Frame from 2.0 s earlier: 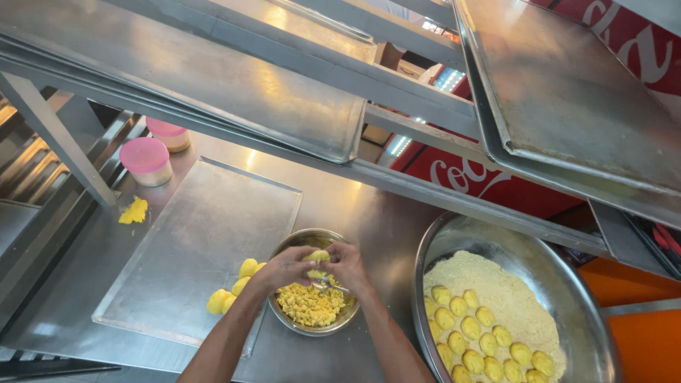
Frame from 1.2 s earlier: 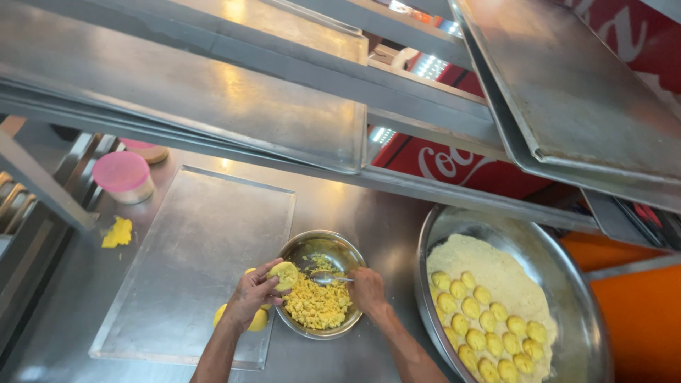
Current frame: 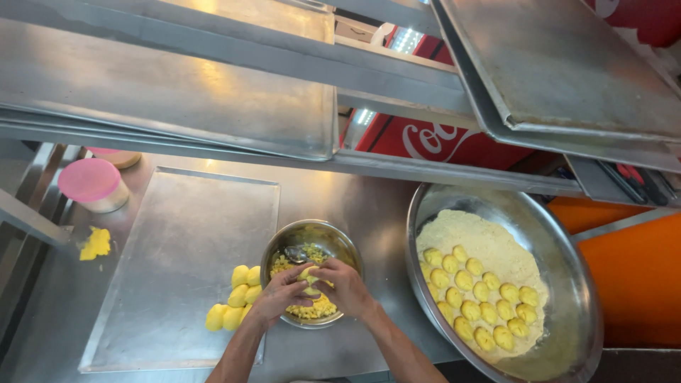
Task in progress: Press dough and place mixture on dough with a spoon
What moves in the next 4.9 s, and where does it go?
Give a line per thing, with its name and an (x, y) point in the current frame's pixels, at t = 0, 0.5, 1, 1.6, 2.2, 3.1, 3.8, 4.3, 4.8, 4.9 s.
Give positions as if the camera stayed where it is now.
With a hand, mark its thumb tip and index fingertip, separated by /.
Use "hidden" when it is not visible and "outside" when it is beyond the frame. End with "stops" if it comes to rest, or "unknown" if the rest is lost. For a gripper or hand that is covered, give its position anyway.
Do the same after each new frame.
yellow dough piece: (311, 278) (330, 280) (322, 292) (374, 306) (396, 334) (388, 346) (375, 348) (401, 357) (517, 267) (489, 250)
left hand: (308, 281)/(314, 264) (331, 281)/(336, 266) (314, 293)/(327, 274) (368, 310)/(371, 284) (391, 333)/(392, 320) (378, 360)/(381, 341) (335, 351)/(330, 345) (400, 365)/(397, 339) (485, 299)/(496, 279) (462, 298)/(477, 284)
right hand: (316, 280)/(310, 274) (333, 277)/(334, 274) (323, 288)/(328, 295) (377, 323)/(376, 296) (401, 340)/(397, 328) (397, 352)/(395, 339) (370, 297)/(376, 285) (408, 360)/(411, 343) (511, 272)/(513, 258) (486, 250)/(490, 237)

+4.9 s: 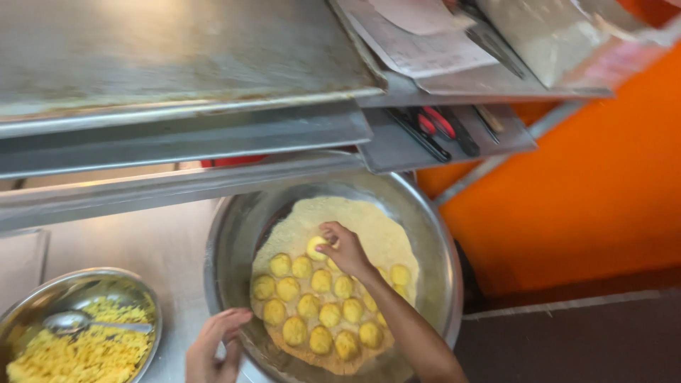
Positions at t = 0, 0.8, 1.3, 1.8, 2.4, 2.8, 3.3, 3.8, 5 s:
metal spoon: (94, 323) (94, 323) (94, 323) (94, 323) (94, 323) (94, 323) (81, 333) (110, 310) (100, 348)
yellow dough piece: (318, 248) (283, 243) stops
left hand: (231, 342)/(248, 319) outside outside outside outside outside outside outside outside
right hand: (315, 249)/(319, 232) (92, 351)/(80, 365) outside/(125, 379) outside outside outside outside/(38, 370) (103, 331)/(105, 333) (96, 355)/(85, 356)

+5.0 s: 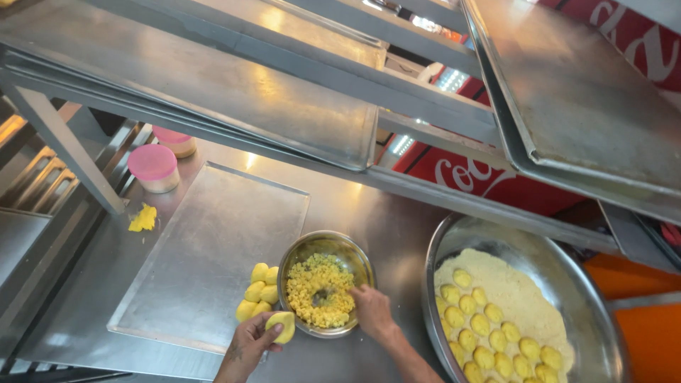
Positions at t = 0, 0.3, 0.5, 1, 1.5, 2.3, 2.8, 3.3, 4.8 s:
metal spoon: (332, 294) (346, 254) (343, 273) (338, 304) (351, 293) (348, 279) (325, 277) stops
yellow dough piece: (281, 326) (288, 320) (289, 319) (289, 298) (311, 284) (319, 274) (328, 273) (325, 276) (298, 275)
left hand: (281, 327)/(287, 315) (288, 320)/(295, 311) (289, 321)/(290, 302) (290, 303)/(293, 291) (315, 288)/(314, 290) (318, 279)/(317, 261) (330, 275)/(335, 265) (325, 276)/(329, 267) (292, 276)/(300, 261)
right hand: (358, 298)/(350, 295) (363, 268)/(360, 266) (363, 283)/(346, 280) (356, 304)/(345, 307) (369, 308)/(361, 303) (368, 300)/(360, 291) (331, 278)/(333, 276) (330, 282)/(334, 280) (302, 312)/(302, 299)

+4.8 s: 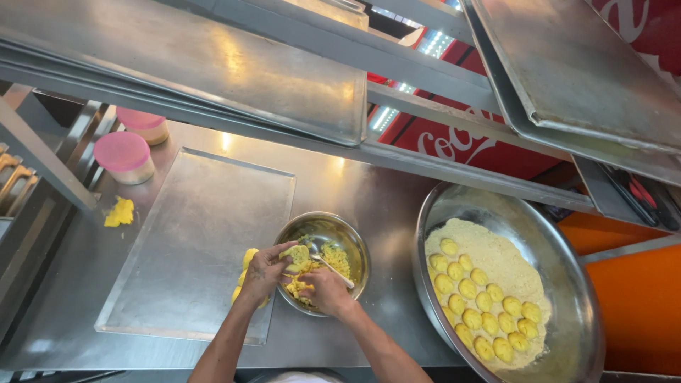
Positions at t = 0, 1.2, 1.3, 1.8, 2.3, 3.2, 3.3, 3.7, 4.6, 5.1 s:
yellow dough piece: (297, 256) (298, 261) (305, 261) (312, 274) (345, 286) (415, 302) (418, 300) (461, 308) (374, 332) (371, 330)
left hand: (291, 257)/(297, 242) (295, 261)/(298, 246) (303, 262)/(306, 246) (309, 276)/(319, 260) (333, 293)/(350, 276) (418, 296)/(417, 293) (417, 295)/(418, 291) (450, 326)/(460, 303) (359, 340)/(353, 331) (321, 363)/(321, 354)
right hand: (302, 292)/(300, 280) (319, 271)/(323, 271) (314, 264)/(321, 259) (316, 281)/(328, 284) (346, 289)/(347, 292) (423, 305)/(420, 289) (421, 311)/(421, 289) (457, 330)/(454, 311) (375, 329)/(388, 319) (378, 291)/(378, 283)

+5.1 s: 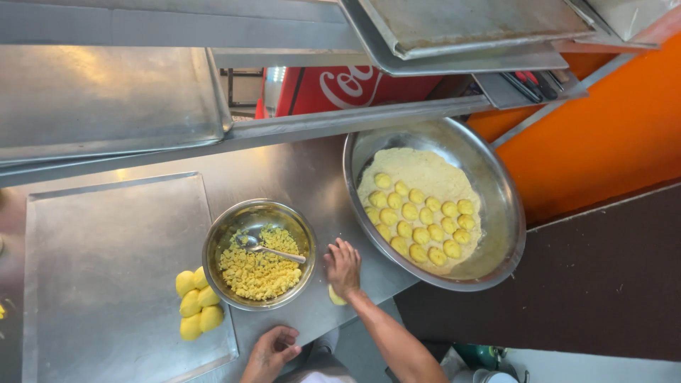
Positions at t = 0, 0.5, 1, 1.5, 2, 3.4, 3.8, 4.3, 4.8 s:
yellow dough piece: (337, 295) (340, 304) (441, 237) (463, 179) (431, 192) (443, 196) stops
yellow dough piece: (185, 282) (185, 282) (185, 282) (185, 282) (185, 282) (248, 274) (266, 275) (274, 270) (271, 292)
left hand: (302, 348)/(299, 339) (340, 312)/(343, 297) (455, 240)/(450, 222) (423, 230)/(411, 199) (232, 302)/(211, 292) (250, 284)/(247, 268) (255, 267)/(263, 267) (273, 263)/(275, 271) (280, 307)/(263, 283)
right hand: (330, 257)/(329, 248) (388, 281)/(382, 275) (457, 232)/(448, 220) (463, 180)/(467, 172) (440, 186)/(440, 180) (255, 290)/(249, 274) (264, 271)/(265, 273) (274, 260)/(284, 269) (281, 307)/(269, 273)

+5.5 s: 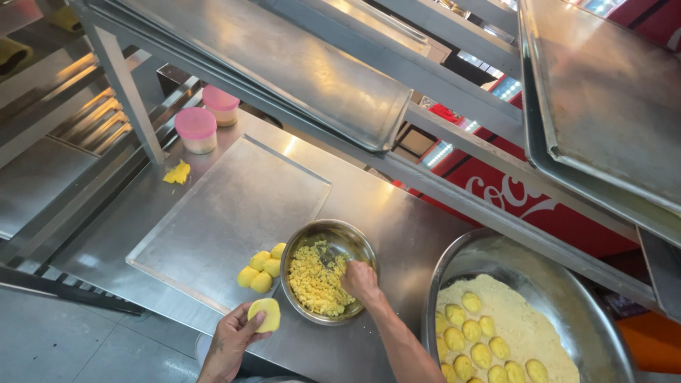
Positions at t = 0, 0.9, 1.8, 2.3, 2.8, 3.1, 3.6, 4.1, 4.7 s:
metal spoon: (333, 263) (321, 282) (349, 279) (313, 259) (329, 258) (329, 246) (329, 214) stops
yellow dough piece: (264, 315) (271, 268) (320, 266) (322, 266) (317, 259) (324, 266) (319, 274) (328, 267) (319, 248)
left hand: (264, 313)/(267, 302) (267, 264)/(274, 256) (322, 270)/(321, 259) (320, 270)/(324, 253) (311, 259)/(321, 249) (318, 266)/(331, 255) (315, 271)/(326, 260) (328, 270)/(337, 251) (321, 249)/(326, 225)
right hand: (354, 275)/(348, 276) (339, 287)/(332, 289) (363, 300)/(358, 296) (308, 303)/(314, 288) (359, 276)/(355, 280) (326, 264)/(323, 258) (325, 280)/(328, 277) (331, 268)/(338, 269) (324, 245)/(325, 245)

